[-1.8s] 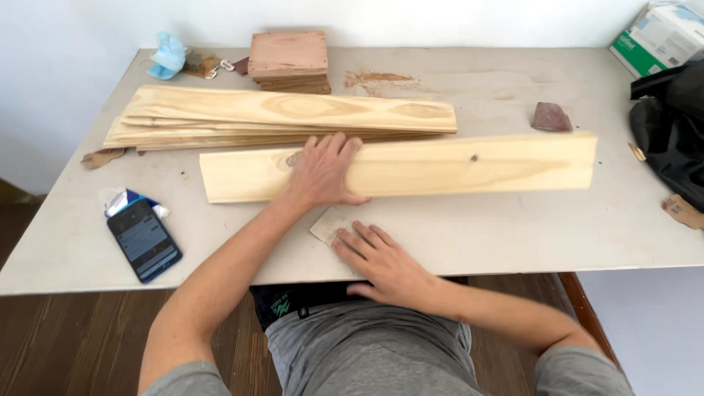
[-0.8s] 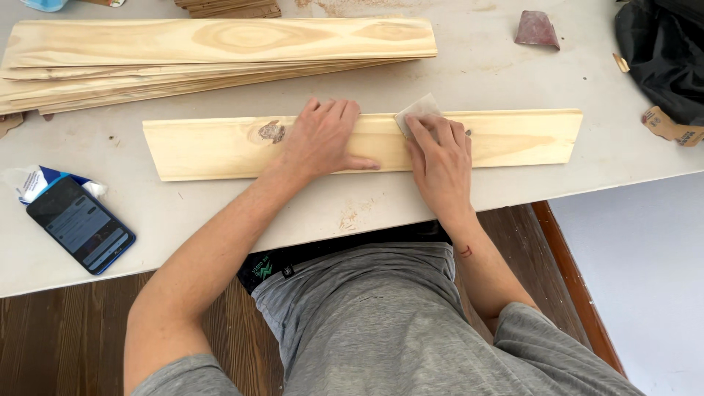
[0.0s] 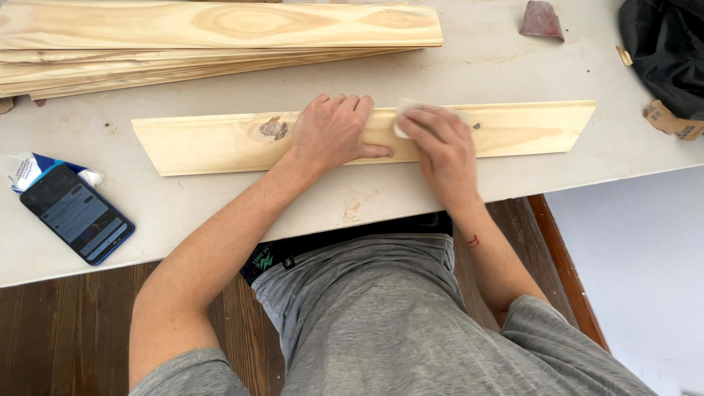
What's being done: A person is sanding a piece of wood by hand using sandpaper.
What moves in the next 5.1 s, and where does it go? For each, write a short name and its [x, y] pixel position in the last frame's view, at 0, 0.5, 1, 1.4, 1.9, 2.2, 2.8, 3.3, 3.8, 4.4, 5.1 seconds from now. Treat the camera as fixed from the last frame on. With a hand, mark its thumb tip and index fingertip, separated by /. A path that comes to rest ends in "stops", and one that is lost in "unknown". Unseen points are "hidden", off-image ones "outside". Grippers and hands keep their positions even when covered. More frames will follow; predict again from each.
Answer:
pine plank with dark knots: [366, 136] [364, 137] [359, 138] [362, 138] [360, 137] [345, 141] [360, 143] [357, 139] [344, 141] [336, 139] [334, 140]
pale sandpaper sheet: [427, 119] [432, 124] [439, 125] [428, 125] [421, 128] [436, 133] [413, 143] [423, 144] [441, 139] [431, 137] [437, 133]
left hand: [389, 157]/[360, 117] [390, 159]/[360, 117] [388, 157]/[357, 118] [389, 157]/[358, 118] [391, 152]/[356, 121] [379, 158]/[344, 122] [379, 157]/[362, 127] [394, 139]/[385, 125] [411, 162]/[384, 122] [396, 149]/[368, 121] [395, 152]/[369, 118]
right hand: [417, 131]/[396, 121] [421, 134]/[408, 133] [427, 136]/[414, 133] [419, 136]/[405, 134] [416, 142]/[402, 139] [427, 149]/[413, 144] [399, 156]/[386, 152] [410, 155]/[399, 154] [429, 151]/[418, 147] [415, 152]/[394, 134] [425, 146]/[404, 126]

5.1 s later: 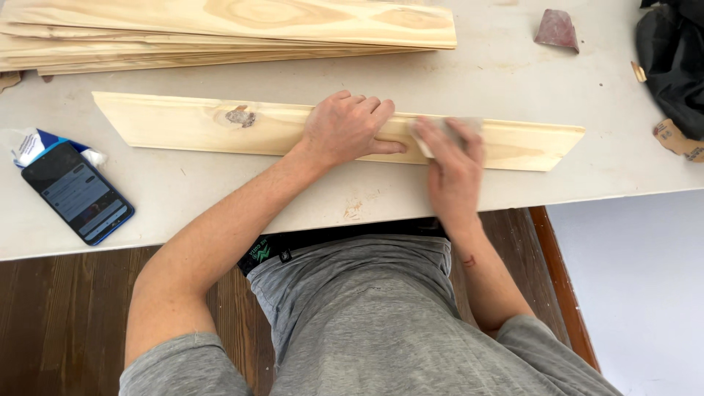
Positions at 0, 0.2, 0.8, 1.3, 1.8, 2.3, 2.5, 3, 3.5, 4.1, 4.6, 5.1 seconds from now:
pine plank with dark knots: [342, 134] [340, 131] [336, 134] [336, 137] [326, 133] [322, 131] [321, 130] [319, 130] [317, 130] [303, 131] [300, 130] [293, 128]
pale sandpaper sheet: [447, 134] [473, 139] [501, 147] [454, 142] [443, 133] [458, 133] [451, 133] [473, 135] [465, 135] [451, 145] [447, 137] [434, 134]
left hand: [402, 151]/[379, 114] [403, 151]/[381, 112] [405, 152]/[387, 120] [407, 161]/[397, 124] [399, 157]/[387, 117] [396, 156]/[384, 116] [397, 155]/[385, 116] [397, 158]/[385, 115] [395, 155]/[385, 113] [393, 148]/[362, 118] [400, 150]/[378, 120] [401, 144]/[378, 116]
right hand: [434, 147]/[414, 125] [458, 147]/[439, 124] [487, 148]/[479, 130] [447, 147]/[425, 132] [437, 142]/[416, 122] [450, 137]/[433, 119] [439, 139]/[424, 120] [463, 147]/[444, 120] [467, 152]/[441, 120] [446, 153]/[428, 130] [447, 148]/[424, 124] [432, 150]/[409, 122]

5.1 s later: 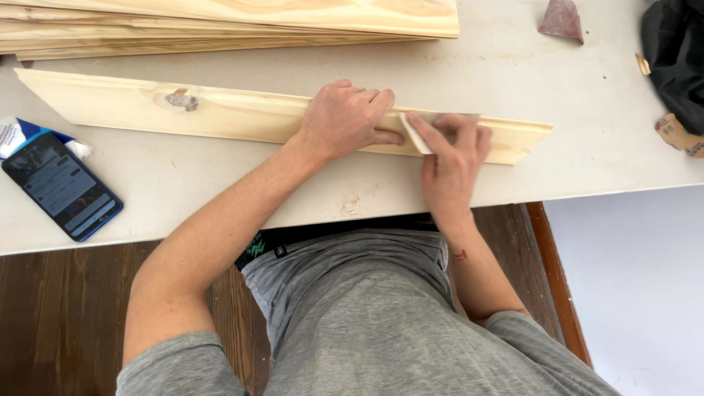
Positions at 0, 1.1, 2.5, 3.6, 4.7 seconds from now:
pine plank with dark knots: [290, 121] [256, 111] [246, 108] [247, 112] [256, 114]
pale sandpaper sheet: [436, 130] [436, 127] [431, 127] [462, 120] [498, 131]
right hand: [433, 145]/[410, 116] [433, 146]/[413, 116] [418, 120]/[413, 111] [455, 124]/[443, 114] [487, 129]/[478, 123]

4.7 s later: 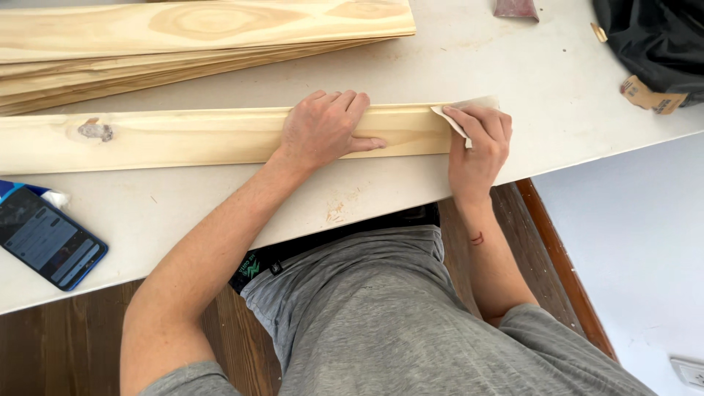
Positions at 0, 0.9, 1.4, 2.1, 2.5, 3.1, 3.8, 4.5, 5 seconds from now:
pine plank with dark knots: [225, 136] [223, 135] [222, 137] [228, 136] [219, 139] [332, 125] [352, 136] stops
pale sandpaper sheet: [465, 117] [458, 109] [457, 112] [461, 116] [402, 131] [430, 115] [404, 115] [448, 108] [451, 102]
left hand: [380, 150]/[359, 109] [377, 148]/[354, 109] [380, 146]/[356, 109] [377, 147]/[354, 107] [378, 145]/[357, 109] [361, 127]/[336, 110] [371, 145]/[361, 113] stops
right hand: [455, 116]/[444, 111] [442, 117]/[428, 109] [442, 115]/[429, 109] [452, 122]/[437, 110] [396, 124]/[388, 118] [428, 121]/[415, 107] [391, 127]/[379, 113] [432, 112]/[422, 102] [432, 107]/[424, 100]

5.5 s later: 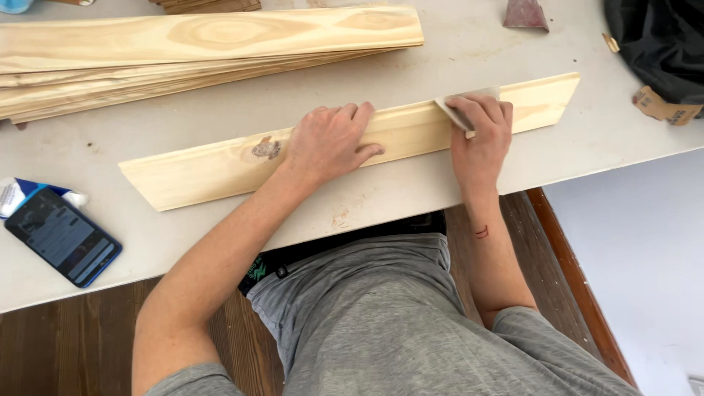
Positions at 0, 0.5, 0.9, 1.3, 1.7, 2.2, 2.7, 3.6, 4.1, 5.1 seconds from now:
pine plank with dark knots: [357, 140] [359, 141] [362, 143] [360, 142] [359, 141] [357, 142] [410, 133] [428, 129] stops
pale sandpaper sheet: [466, 108] [467, 105] [413, 118] [406, 116] [441, 112] [434, 114] [457, 105] [455, 108] [430, 115] [424, 118]
left hand: [376, 154]/[364, 115] [376, 153]/[362, 115] [377, 155]/[364, 119] [378, 154]/[361, 119] [383, 153]/[361, 118] [384, 155]/[363, 118] [343, 163]/[318, 136] [356, 159]/[333, 136] stops
right hand: [459, 120]/[447, 103] [449, 116]/[439, 108] [403, 125]/[389, 121] [389, 133]/[372, 125] [420, 120]/[407, 115] [410, 124]/[399, 122] [448, 110]/[439, 109] [440, 116]/[428, 114] [414, 126]/[399, 122] [416, 141]/[399, 121]

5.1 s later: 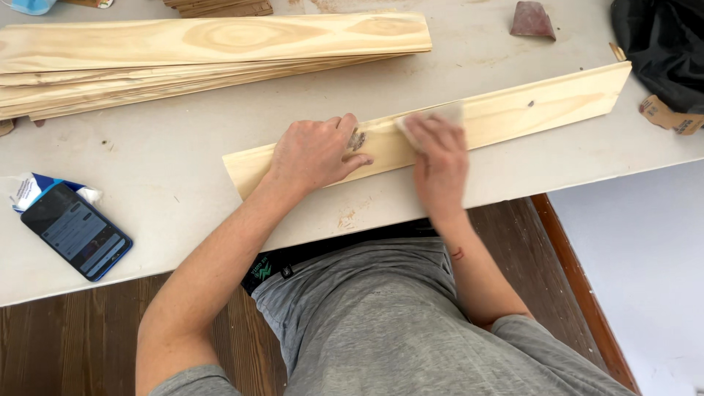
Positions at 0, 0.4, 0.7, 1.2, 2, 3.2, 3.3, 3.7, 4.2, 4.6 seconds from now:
pale sandpaper sheet: [430, 121] [484, 111] [415, 118] [398, 128] [460, 117] [381, 128] [404, 125] [372, 134] [381, 136] [435, 122]
right hand: [422, 144]/[405, 123] [479, 121]/[465, 106] [407, 137]/[389, 120] [406, 158]/[377, 132] [461, 142]/[442, 112] [379, 151]/[360, 129] [408, 144]/[390, 129] [375, 149]/[350, 135] [389, 151]/[363, 138] [444, 134]/[421, 120]

